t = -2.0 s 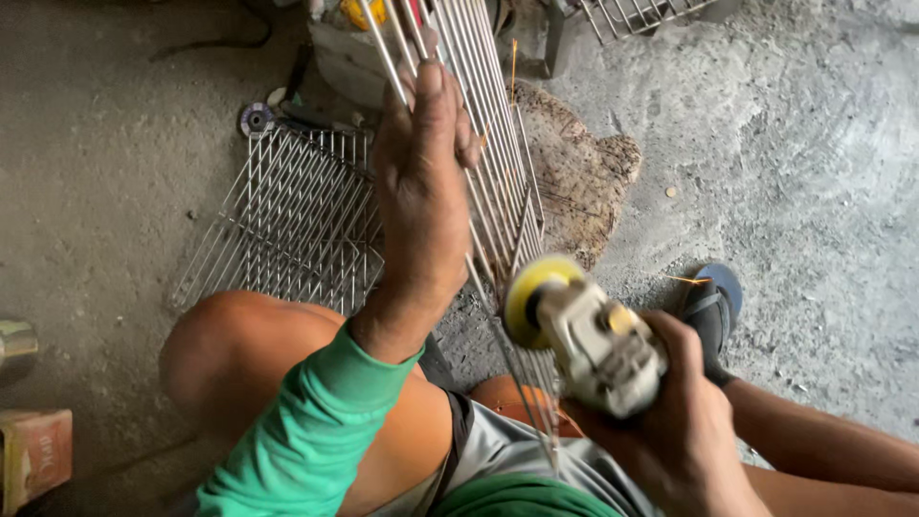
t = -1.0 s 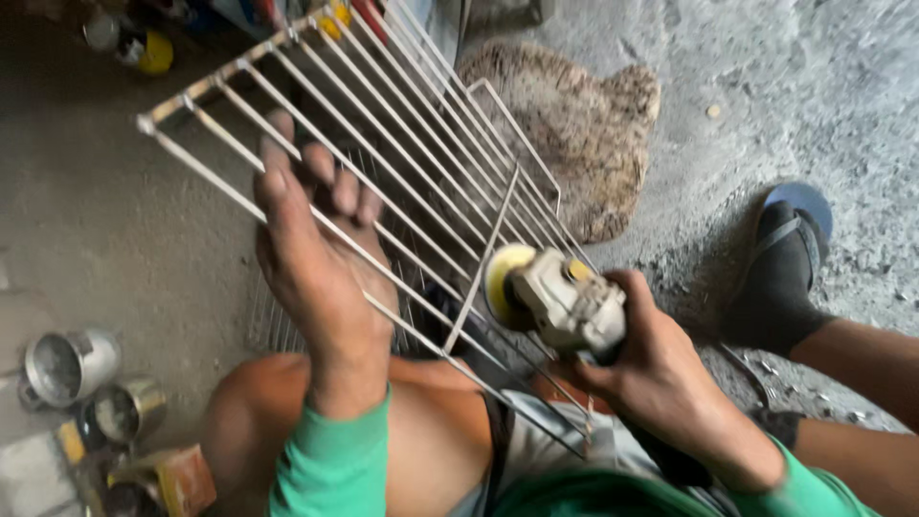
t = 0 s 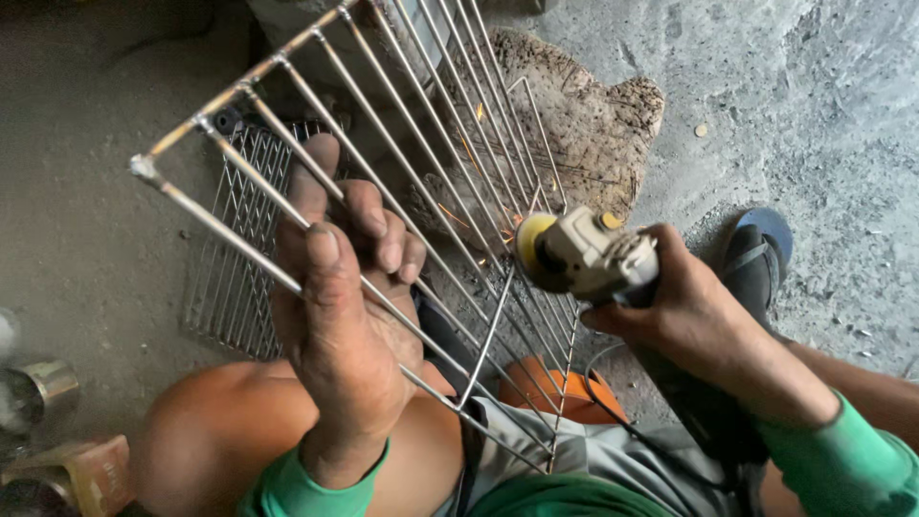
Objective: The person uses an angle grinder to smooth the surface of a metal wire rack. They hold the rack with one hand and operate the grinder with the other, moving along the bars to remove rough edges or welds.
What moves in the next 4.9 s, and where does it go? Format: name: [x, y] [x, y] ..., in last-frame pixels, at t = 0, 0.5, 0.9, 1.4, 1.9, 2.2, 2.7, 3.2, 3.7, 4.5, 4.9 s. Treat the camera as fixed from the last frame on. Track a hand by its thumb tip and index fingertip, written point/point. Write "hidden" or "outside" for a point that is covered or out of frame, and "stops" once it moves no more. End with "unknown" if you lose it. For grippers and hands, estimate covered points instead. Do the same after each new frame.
metal wire rack: [431, 208] [430, 212] [423, 220] [436, 228] [427, 213] [411, 213] [431, 271] [512, 350] [524, 325] [555, 315] [556, 302]
angle grinder with yellow disc: [617, 276] [593, 350] [581, 328] [594, 244] [604, 242] [567, 355] [650, 320] [687, 322] [658, 270] [745, 162] [750, 157]
left hand: [320, 243]/[338, 155] [291, 238]/[313, 143] [267, 213]/[282, 134] [264, 213]/[269, 137] [253, 202]/[263, 134] [231, 166]/[255, 123] [305, 220]/[336, 181] [469, 336]/[492, 303] [498, 342]/[515, 314] [510, 340]/[529, 320] [511, 332]/[528, 312]
right hand: [585, 315]/[625, 261] [580, 394]/[592, 301] [556, 379]/[584, 296] [565, 272]/[602, 224] [572, 273]/[609, 219] [564, 405]/[581, 316] [616, 368]/[667, 283] [601, 384]/[716, 230] [694, 227]/[636, 188] [658, 204]/[751, 100] [663, 197]/[753, 112]

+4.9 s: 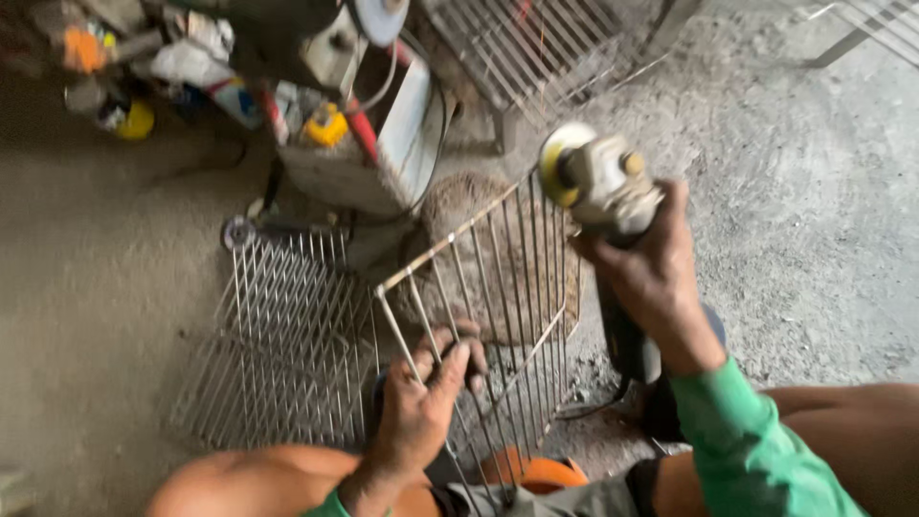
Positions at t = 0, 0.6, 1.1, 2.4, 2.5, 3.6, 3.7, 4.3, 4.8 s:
metal wire rack: [498, 323] [512, 326] [510, 335] [498, 290] [474, 297] [435, 267] [437, 272] stops
angle grinder with yellow disc: [620, 213] [624, 212] [590, 246] [696, 247] [710, 252] [633, 280] [623, 249] [629, 260] [617, 212]
left hand: [463, 347]/[477, 333] [476, 336]/[490, 327] [489, 329]/[504, 318] [461, 234]/[474, 236] [465, 231]/[475, 232] [515, 263]/[501, 226] [516, 264]/[504, 228] [516, 266]/[507, 232] [520, 270]/[512, 233]
right hand: [569, 241]/[619, 185] [579, 225]/[627, 186] [543, 284]/[601, 211] [646, 274]/[720, 219] [657, 282]/[730, 230] [619, 302]/[647, 261] [610, 277]/[636, 233] [626, 284]/[641, 239] [607, 244]/[626, 194]

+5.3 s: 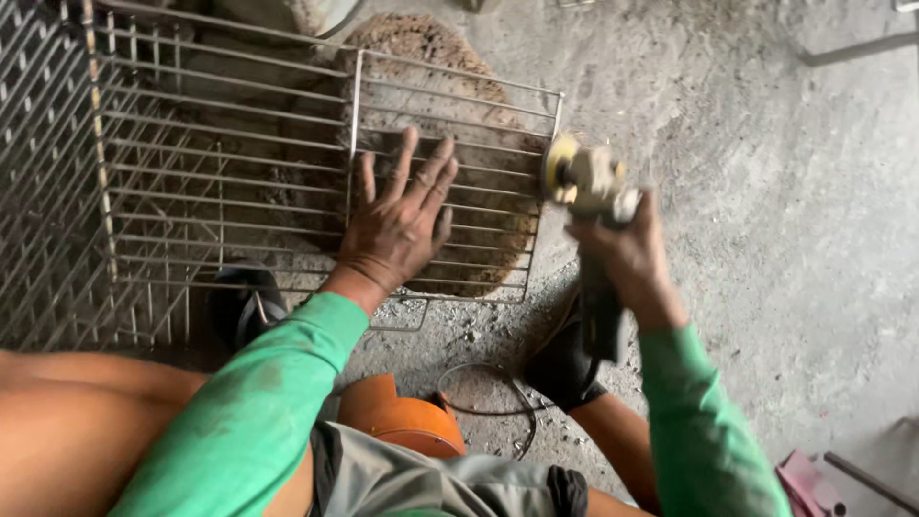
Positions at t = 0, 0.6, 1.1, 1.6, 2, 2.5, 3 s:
metal wire rack: [333, 169] [333, 168] [327, 155] [339, 140] [346, 147] [342, 150] [318, 133]
angle grinder with yellow disc: [600, 204] [586, 303] [553, 305] [560, 308] [461, 325] [497, 325] [547, 320]
right hand: [579, 226]/[619, 190] [557, 329]/[609, 292] [546, 320]/[593, 278] [537, 328]/[581, 300] [451, 356]/[490, 315] [484, 368]/[526, 311] [523, 338]/[553, 299]

